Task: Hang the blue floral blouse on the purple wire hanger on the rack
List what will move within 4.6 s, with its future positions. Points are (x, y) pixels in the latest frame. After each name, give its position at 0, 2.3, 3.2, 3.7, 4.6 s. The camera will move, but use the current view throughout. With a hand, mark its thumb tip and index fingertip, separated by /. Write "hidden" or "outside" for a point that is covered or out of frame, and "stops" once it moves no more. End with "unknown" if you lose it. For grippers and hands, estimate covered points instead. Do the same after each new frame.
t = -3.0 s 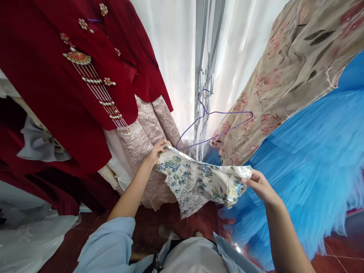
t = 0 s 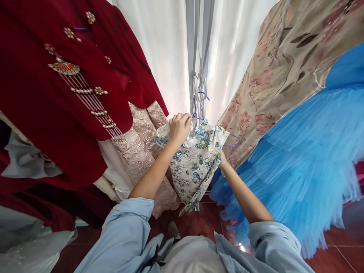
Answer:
blue floral blouse: (195, 161) (200, 179) (199, 199) (194, 172) (188, 164)
purple wire hanger: (204, 121) (195, 153) (229, 142) (194, 129) (196, 126)
left hand: (192, 119)/(193, 119) (185, 147)/(180, 149) (166, 165)/(179, 162) (175, 175)/(174, 173) (174, 184)/(170, 181)
right hand: (214, 139)/(207, 141) (237, 203)/(235, 204) (241, 140)/(238, 145) (228, 146)/(233, 140) (192, 183)/(194, 192)

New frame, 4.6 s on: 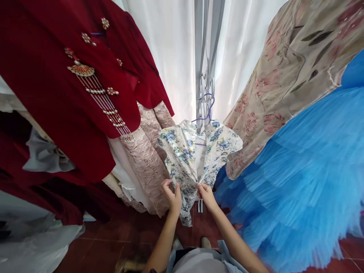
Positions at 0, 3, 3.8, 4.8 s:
blue floral blouse: (193, 163) (204, 164) (199, 159) (203, 157)
left hand: (180, 183)/(175, 180) (210, 135)/(213, 137) (212, 127)/(212, 131) (167, 129)/(167, 131)
right hand: (197, 182)/(199, 192) (207, 136)/(209, 147) (206, 131)/(205, 141) (200, 157)/(197, 152)

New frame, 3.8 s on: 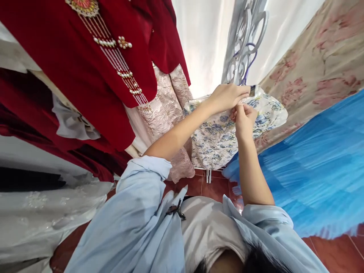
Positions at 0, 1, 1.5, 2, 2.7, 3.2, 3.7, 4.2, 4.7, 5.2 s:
blue floral blouse: (223, 135) (224, 134) (245, 128) (233, 174) (238, 183) (251, 183) (217, 145) (230, 135) (224, 133) (218, 132)
purple wire hanger: (246, 78) (246, 78) (233, 92) (238, 94) stops
left hand: (247, 95)/(245, 101) (186, 100)/(186, 102) (213, 145)/(216, 147) (237, 153)/(234, 154) (235, 168)/(233, 173) (203, 156)/(197, 157) (177, 89)/(177, 93) (205, 95)/(204, 93) unknown
right hand: (237, 101)/(234, 114) (224, 132)/(220, 127) (221, 114)/(217, 118) (235, 124)/(230, 123) unknown

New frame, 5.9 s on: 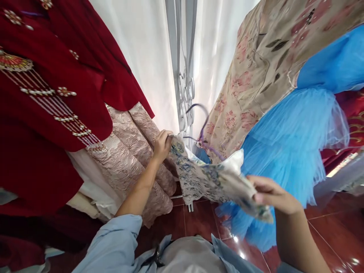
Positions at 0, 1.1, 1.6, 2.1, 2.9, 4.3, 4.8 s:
blue floral blouse: (208, 180) (166, 203) (173, 175) (187, 171) (187, 165) (188, 162) (190, 166)
purple wire hanger: (203, 144) (162, 166) (177, 128) (189, 128) (188, 125) stops
right hand: (251, 199)/(249, 199) (202, 147)/(198, 143) (218, 126)/(217, 128) (229, 137)/(230, 135) (189, 177)/(190, 179) (189, 185)/(189, 194) (186, 128)/(186, 137)

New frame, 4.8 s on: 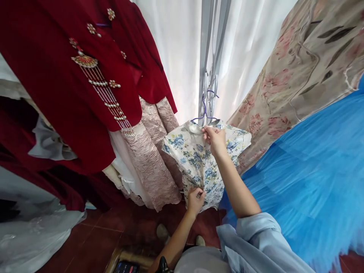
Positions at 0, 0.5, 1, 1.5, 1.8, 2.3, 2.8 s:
blue floral blouse: (202, 163) (198, 161) (199, 155) (192, 158) (197, 158) (218, 191) (214, 208)
left hand: (204, 190)/(203, 196) (194, 139)/(199, 135) (211, 121)/(211, 124) (178, 103)/(178, 109) (164, 121)/(164, 129) (223, 177)/(224, 181) unknown
right hand: (203, 124)/(202, 134) (203, 128)/(202, 135) (205, 138)/(204, 145) (202, 176)/(200, 178) (204, 188)/(203, 191) (205, 187)/(203, 188) (231, 190)/(230, 191)

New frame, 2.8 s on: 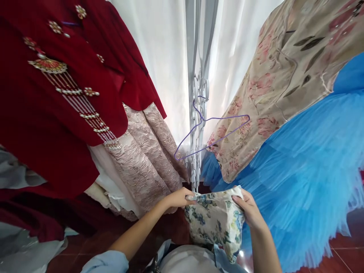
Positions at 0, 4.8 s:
blue floral blouse: (216, 218) (199, 198)
purple wire hanger: (208, 130) (198, 128)
right hand: (231, 197)/(230, 196) (230, 134)/(227, 132)

